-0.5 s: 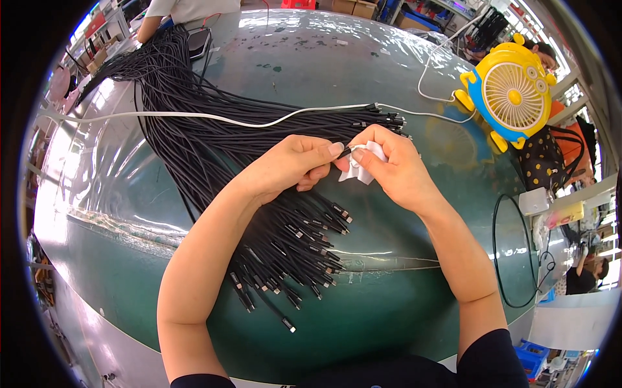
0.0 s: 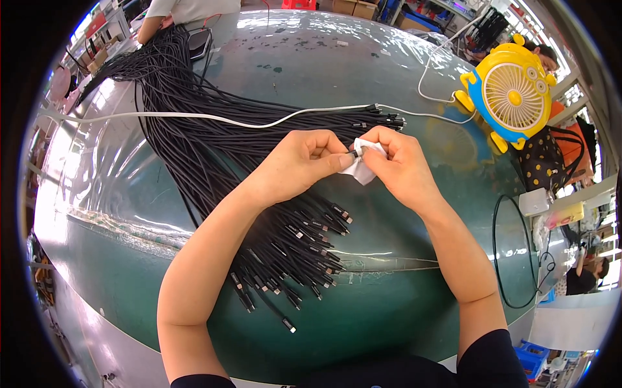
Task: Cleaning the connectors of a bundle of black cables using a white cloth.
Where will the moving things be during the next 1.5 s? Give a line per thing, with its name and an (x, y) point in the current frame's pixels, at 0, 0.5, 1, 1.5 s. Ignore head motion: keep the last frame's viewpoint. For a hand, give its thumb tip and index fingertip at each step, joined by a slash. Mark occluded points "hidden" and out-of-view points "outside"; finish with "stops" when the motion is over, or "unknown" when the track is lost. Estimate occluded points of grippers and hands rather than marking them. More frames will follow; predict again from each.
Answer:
white cloth: (363, 162) (366, 159) (358, 162) (456, 178)
black cable with metal connector: (351, 154) (350, 154) (345, 153) (312, 157)
left hand: (349, 160)/(344, 165) (349, 159)/(342, 165) (345, 160)/(338, 166) (302, 163)/(299, 152)
right hand: (364, 155)/(358, 149) (359, 155)/(358, 154) (355, 148)/(351, 151) (465, 164)/(461, 160)

